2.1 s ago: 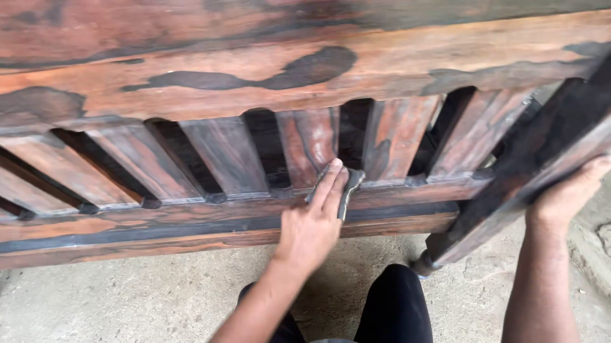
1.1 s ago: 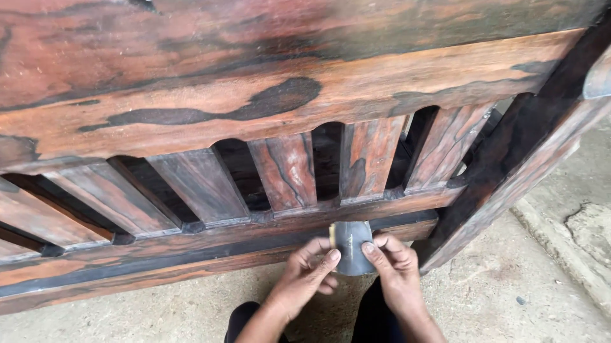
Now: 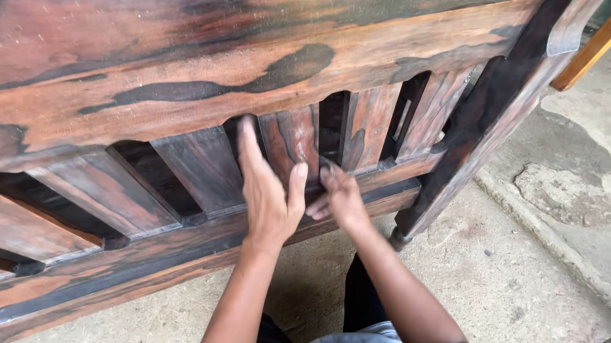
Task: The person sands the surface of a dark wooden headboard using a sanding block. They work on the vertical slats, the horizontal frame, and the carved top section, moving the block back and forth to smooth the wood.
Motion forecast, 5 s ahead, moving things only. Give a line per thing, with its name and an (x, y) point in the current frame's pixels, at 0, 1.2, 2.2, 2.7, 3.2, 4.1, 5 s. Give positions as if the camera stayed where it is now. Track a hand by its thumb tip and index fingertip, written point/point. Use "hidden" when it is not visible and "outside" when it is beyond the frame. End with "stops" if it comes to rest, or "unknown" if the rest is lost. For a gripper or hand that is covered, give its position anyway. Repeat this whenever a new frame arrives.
folded gray sandpaper block: (326, 167) (326, 136) (339, 166) (332, 172) (323, 181) (326, 173) (383, 161)
left hand: (296, 160)/(248, 125) (283, 146)/(281, 136) (278, 146)/(277, 146) (277, 145)/(276, 147) (276, 146)/(275, 148) (278, 144)/(276, 143) (278, 148)/(268, 132)
right hand: (324, 177)/(318, 164) (329, 153)/(316, 143) (366, 179)/(327, 164) (354, 184)/(322, 167) (336, 197)/(327, 169) (328, 185)/(319, 171) (384, 174)/(381, 160)

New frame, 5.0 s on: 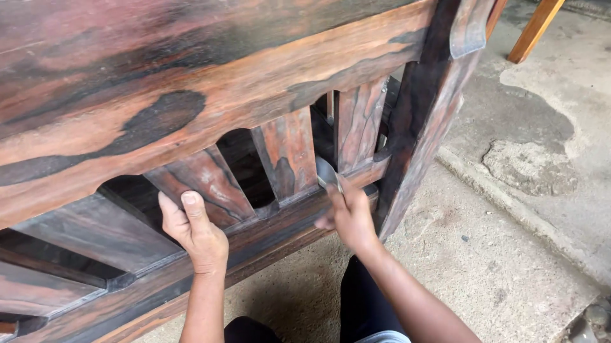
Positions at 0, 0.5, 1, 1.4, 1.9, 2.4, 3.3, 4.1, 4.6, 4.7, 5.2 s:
folded gray sandpaper block: (327, 174) (328, 170) (324, 168) (344, 180) (327, 189) (376, 156) (402, 135) (381, 147) (381, 155) (380, 151) (389, 219)
left hand: (189, 194)/(182, 174) (190, 196)/(182, 173) (191, 198)/(180, 176) (187, 203)/(185, 184) (188, 205)/(189, 191) (183, 205)/(192, 199) (187, 203)/(196, 201) (185, 206)/(197, 201) (188, 203)/(200, 198) (190, 203)/(202, 197) (311, 249)/(297, 213)
right hand: (330, 189)/(326, 173) (328, 182)/(318, 177) (325, 180)/(315, 177) (353, 189)/(342, 169) (344, 206)/(334, 173) (383, 168)/(383, 143) (419, 149)/(409, 133) (380, 163)/(380, 141) (384, 168)/(384, 139) (385, 164)/(383, 138) (408, 211)/(401, 219)

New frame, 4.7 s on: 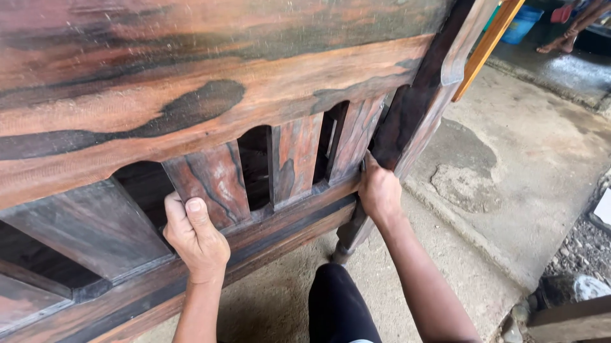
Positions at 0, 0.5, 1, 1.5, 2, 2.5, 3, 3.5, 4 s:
folded gray sandpaper block: (365, 163) (376, 224) (371, 186) (362, 136) (369, 142) (370, 136) (401, 147) (381, 126) (401, 97)
left hand: (194, 201)/(200, 197) (316, 249)/(298, 215) (369, 195)/(367, 183) (369, 146)/(367, 155) (373, 141)/(371, 144) (377, 139)/(378, 156) (407, 151)/(392, 140) (392, 139)/(380, 127) (407, 107)/(396, 90)
right hand: (368, 175)/(367, 151) (394, 217)/(387, 224) (449, 164)/(440, 167) (384, 152)/(368, 149) (378, 148)/(365, 148) (386, 151)/(373, 151) (400, 145)/(385, 139) (397, 150)/(382, 144) (412, 151)/(395, 146)

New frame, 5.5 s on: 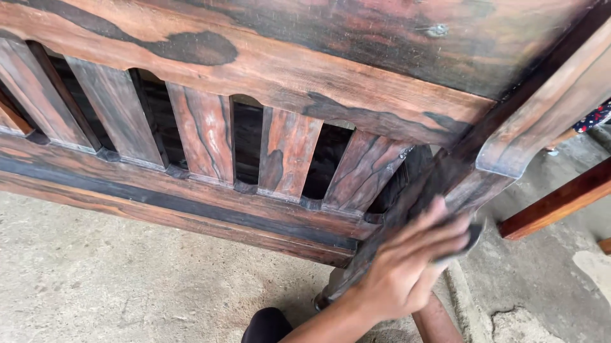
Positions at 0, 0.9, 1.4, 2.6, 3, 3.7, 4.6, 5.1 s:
folded gray sandpaper block: (463, 238) (367, 273) (361, 283) hidden hidden (295, 246) (247, 217) (309, 241)
left hand: (427, 242)/(439, 220) (369, 284)/(373, 260) (354, 285)/(362, 281) (362, 242)/(351, 239) (366, 255)/(359, 243) (275, 264)/(296, 249) (155, 202)/(152, 194) (78, 191)/(92, 182)
right hand: (437, 235)/(424, 221) (438, 245)/(425, 231) (440, 245)/(428, 229) (425, 238)/(412, 225) (422, 240)/(410, 233) (437, 271)/(440, 263) (248, 234)/(227, 221) (305, 250)/(286, 234)

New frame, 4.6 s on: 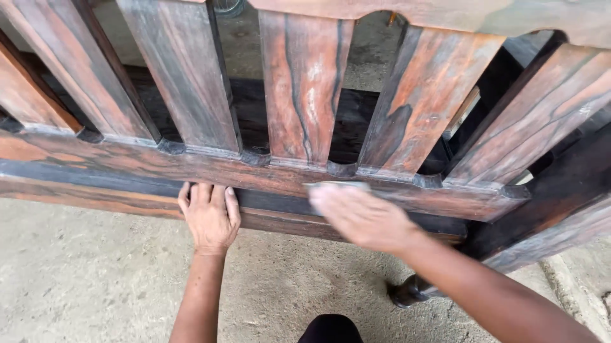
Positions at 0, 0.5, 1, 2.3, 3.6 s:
folded gray sandpaper block: (339, 191) (421, 211) (322, 188) (251, 192) (336, 191)
left hand: (225, 188)/(220, 180) (145, 183)/(156, 172) (85, 165)/(118, 138) (82, 162)/(116, 135) (80, 169)/(113, 140)
right hand: (341, 212)/(317, 198) (413, 224)/(391, 206) (332, 210)/(299, 194) (280, 219)/(253, 198) (335, 206)/(315, 193)

